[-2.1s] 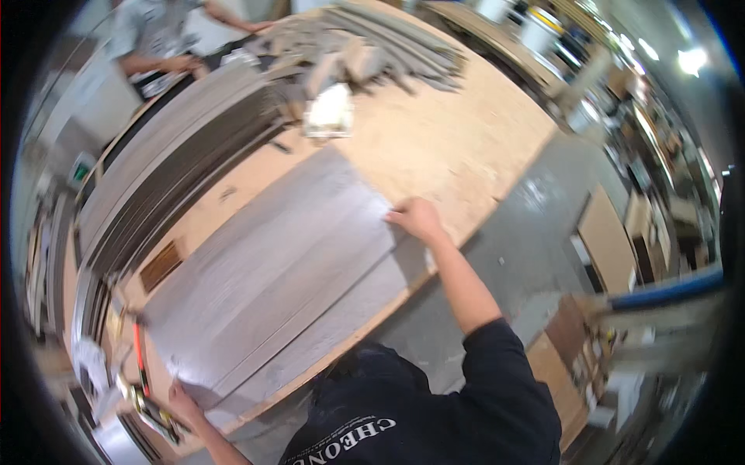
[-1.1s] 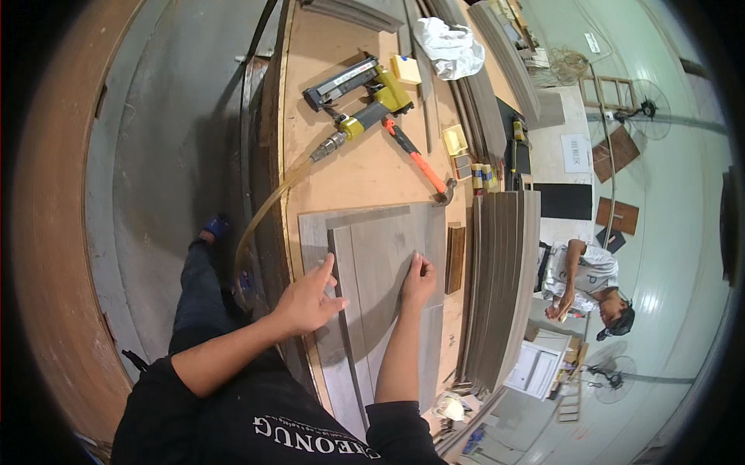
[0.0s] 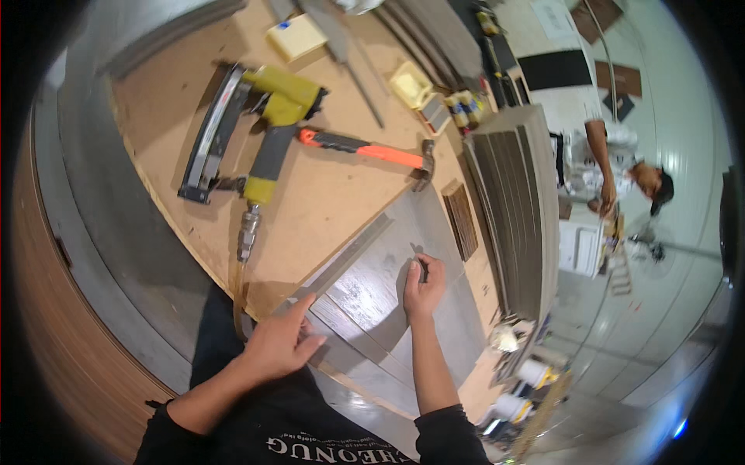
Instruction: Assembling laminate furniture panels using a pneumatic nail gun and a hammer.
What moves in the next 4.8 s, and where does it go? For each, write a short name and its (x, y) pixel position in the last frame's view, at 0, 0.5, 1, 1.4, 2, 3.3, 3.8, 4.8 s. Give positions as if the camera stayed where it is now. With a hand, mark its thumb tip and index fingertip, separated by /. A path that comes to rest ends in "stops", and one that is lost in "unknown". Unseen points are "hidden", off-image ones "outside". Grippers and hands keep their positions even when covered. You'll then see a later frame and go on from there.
yellow pneumatic nail gun: (256, 122) (256, 122) (256, 122) (256, 122) (205, 140) (262, 309) (262, 297) (335, 256)
left hand: (317, 340)/(307, 294) (291, 270)/(306, 243) (298, 304)/(306, 272) (281, 281)/(288, 247) (180, 151)/(199, 114) (262, 336)/(252, 311) (263, 325)/(253, 300) (334, 273)/(329, 258)
right hand: (417, 264)/(422, 258) (319, 318)/(338, 276) (391, 244)/(403, 237) (388, 256)/(411, 243) (360, 308)/(391, 283) unknown

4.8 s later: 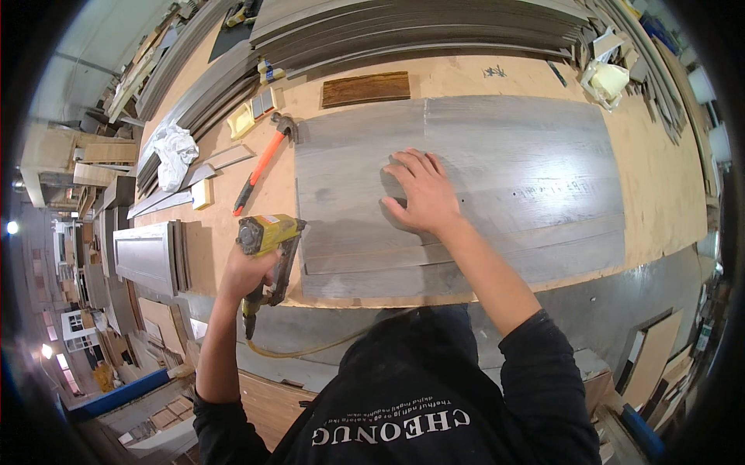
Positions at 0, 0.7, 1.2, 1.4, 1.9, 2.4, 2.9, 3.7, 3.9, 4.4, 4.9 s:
yellow pneumatic nail gun: (270, 244) (264, 221) (268, 200) (268, 201) (270, 192) (286, 272) (392, 295) (390, 297) (439, 287) (482, 273) (534, 263)
left hand: (276, 251)/(276, 246) (272, 228)/(270, 223) (274, 208)/(272, 205) (274, 208)/(271, 205) (277, 197)/(274, 199) (292, 283)/(286, 274) (396, 291)/(386, 289) (394, 295)/(382, 294) (444, 292)/(430, 292) (484, 286)/(467, 285) (534, 278)/(518, 275)
right hand: (391, 200)/(391, 169) (391, 200)/(393, 170) (391, 200)/(392, 171) (390, 200)/(392, 170) (393, 200)/(396, 172) (404, 211)/(402, 175) (586, 215)/(597, 178) (608, 218)/(604, 190) (608, 219)/(604, 191) (607, 218)/(602, 191) (589, 223)/(588, 197)

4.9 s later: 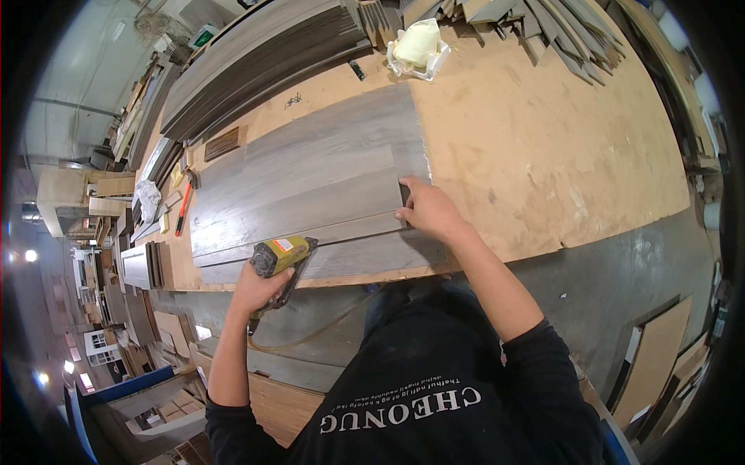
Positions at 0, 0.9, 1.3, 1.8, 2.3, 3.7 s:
yellow pneumatic nail gun: (282, 258) (349, 243) (351, 241) (354, 240) (353, 227) (345, 139)
left hand: (290, 271)/(284, 268) (358, 264)/(338, 250) (360, 261)/(347, 246) (361, 260)/(344, 241) (363, 251)/(349, 235) (361, 144)/(347, 140)
right hand: (402, 214)/(407, 185) (400, 201)/(400, 184) (399, 199)/(400, 182) (399, 200)/(402, 182) (398, 194)/(400, 178) (392, 192)/(405, 162)

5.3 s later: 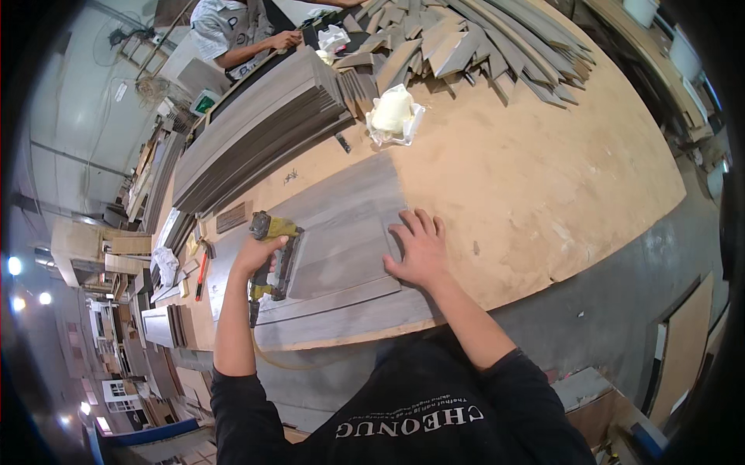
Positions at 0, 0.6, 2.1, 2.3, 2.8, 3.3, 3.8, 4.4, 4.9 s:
grey wood-grain laminate panel: (300, 270) (300, 270) (300, 270) (300, 270) (300, 270) (300, 270) (300, 270) (271, 272) (269, 268)
yellow pneumatic nail gun: (272, 242) (268, 244) (212, 266) (197, 272) (196, 276) (186, 301) (188, 313) stops
left hand: (288, 239)/(284, 237) (282, 243)/(278, 241) (232, 266)/(232, 263) (216, 272)/(217, 268) (213, 276)/(214, 270) (204, 295)/(204, 293) (196, 303)/(192, 308) (187, 288)/(194, 284) (181, 297)/(189, 293)
right hand: (390, 258)/(395, 228) (393, 253)/(398, 224) (281, 251)/(285, 238) (284, 250)/(289, 237) (284, 250)/(289, 236) (293, 248)/(294, 236) (365, 202)/(378, 183) (405, 169)/(423, 157) (400, 182)/(407, 170)

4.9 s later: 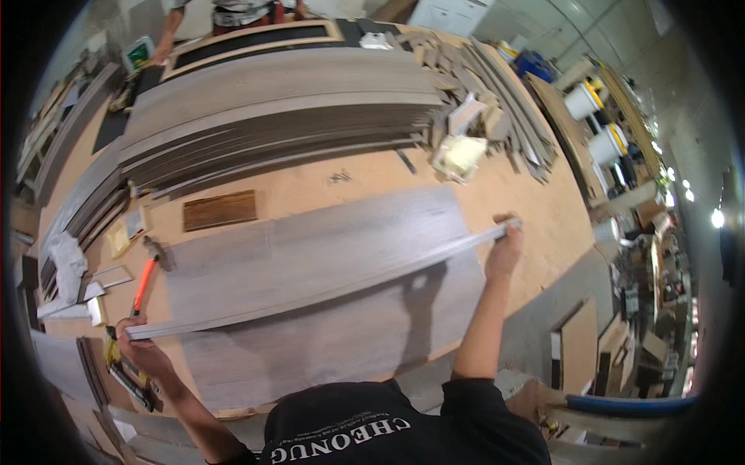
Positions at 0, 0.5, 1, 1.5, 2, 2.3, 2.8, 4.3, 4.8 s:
grey wood-grain laminate panel: (326, 296) (334, 287) (320, 252) (306, 259) (281, 271) (300, 278) (306, 271) (331, 293) (334, 308)
orange-handled claw hammer: (144, 281) (144, 281) (77, 258) (492, 244) (451, 294) (273, 394) (128, 348) stops
left hand: (119, 333)/(132, 325) (156, 284)/(150, 277) (80, 270)/(82, 268) (423, 257)/(405, 249) (414, 315)/(400, 310) (271, 407)/(278, 416) (138, 316)/(140, 303) (191, 320)/(186, 317) (183, 333)/(176, 328)
right hand: (512, 224)/(505, 215) (529, 231)/(517, 223) (497, 217)/(493, 211) (451, 234)/(449, 234) (442, 245)/(442, 234) (477, 240)/(462, 236) (496, 232)/(487, 214) (476, 253)/(478, 250) (468, 260)/(470, 260)

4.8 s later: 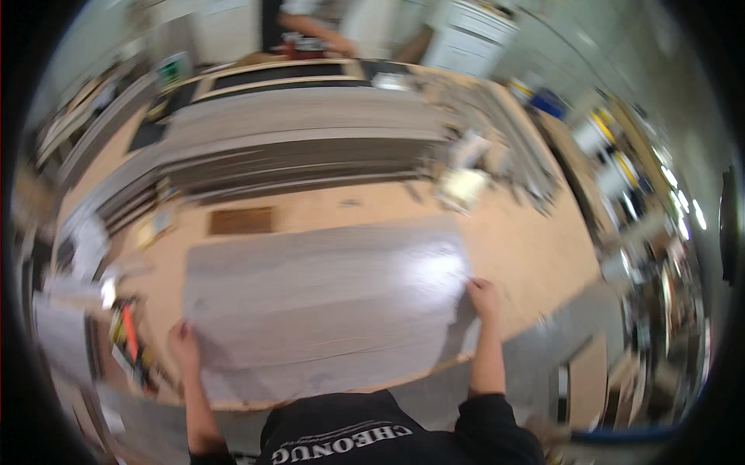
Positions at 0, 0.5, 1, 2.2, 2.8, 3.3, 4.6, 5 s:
grey wood-grain laminate panel: (338, 325) (351, 305) (352, 314) (346, 301) (367, 302) (373, 305) (310, 304) (308, 293)
left hand: (190, 326)/(183, 321) (180, 336)/(178, 337) (180, 357)/(181, 361) (181, 323)/(179, 325) (281, 294)/(281, 272) (349, 245)/(346, 242) (331, 353)/(320, 327) (326, 347)/(315, 323)
right hand: (468, 284)/(470, 285) (473, 302)/(472, 305) (474, 309)/(475, 310) (464, 282)/(467, 285) (446, 330)/(465, 303) (451, 321)/(463, 303) (335, 259)/(345, 257) (350, 250)/(355, 245)

